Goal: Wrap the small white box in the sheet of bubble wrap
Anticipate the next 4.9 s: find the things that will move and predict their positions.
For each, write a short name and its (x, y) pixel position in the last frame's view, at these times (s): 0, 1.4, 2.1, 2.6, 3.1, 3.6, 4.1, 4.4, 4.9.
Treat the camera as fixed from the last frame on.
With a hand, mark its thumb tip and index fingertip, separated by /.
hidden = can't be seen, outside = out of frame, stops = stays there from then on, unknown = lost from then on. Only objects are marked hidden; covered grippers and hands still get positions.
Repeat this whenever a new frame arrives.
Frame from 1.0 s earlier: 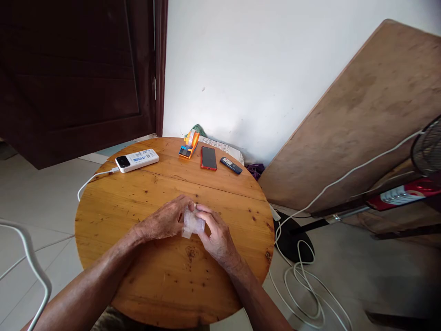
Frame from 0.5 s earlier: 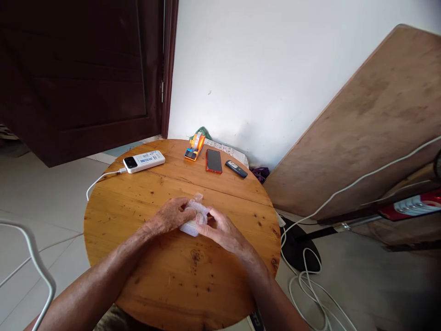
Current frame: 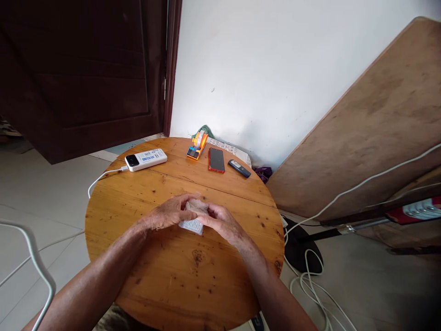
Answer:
left hand: (196, 213)/(201, 200) (197, 219)/(198, 192) (196, 218)/(206, 199) (196, 219)/(207, 197) (196, 219)/(198, 190) (198, 218)/(205, 202) stops
right hand: (197, 217)/(194, 211) (202, 194)/(201, 198) (204, 198)/(199, 197) (206, 194)/(202, 195) (201, 198)/(198, 196) (210, 193)/(209, 191) (203, 200)/(199, 197) (204, 198)/(198, 197) (211, 192)/(207, 195)

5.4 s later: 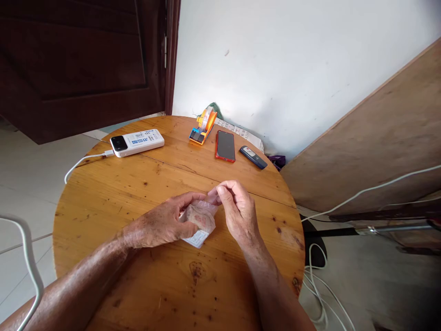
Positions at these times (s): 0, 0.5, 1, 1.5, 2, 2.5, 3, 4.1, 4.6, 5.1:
small white box: (196, 236) (196, 236) (196, 236) (196, 236) (193, 221) (190, 218) stops
sheet of clear bubble wrap: (203, 214) (202, 216) (200, 211) (199, 208) (195, 202) (191, 206) (191, 204) (188, 208) stops
left hand: (200, 228)/(213, 197) (196, 231)/(208, 214) (196, 226)/(204, 195) (200, 218)/(199, 189) (196, 207)/(195, 189) (193, 201)/(191, 190) (187, 209)/(192, 186) (187, 203)/(191, 188) stops
right hand: (220, 186)/(215, 193) (217, 180)/(214, 191) (220, 180)/(216, 190) (219, 187)/(212, 195) (210, 194)/(205, 197) (203, 196)/(197, 199) (205, 194)/(200, 198) (198, 206)/(193, 213) (197, 208)/(192, 215) (199, 211)/(194, 215)

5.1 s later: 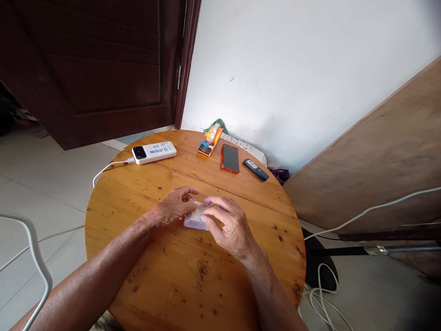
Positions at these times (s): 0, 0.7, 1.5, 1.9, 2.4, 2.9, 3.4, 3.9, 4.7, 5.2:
right hand: (207, 213)/(203, 217) (206, 216)/(204, 200) (210, 209)/(203, 212) (209, 209)/(203, 216) (209, 210)/(203, 215) (209, 210)/(204, 215) (209, 213)/(205, 215) (209, 212)/(205, 213) (209, 208)/(205, 201) (209, 208)/(204, 205)

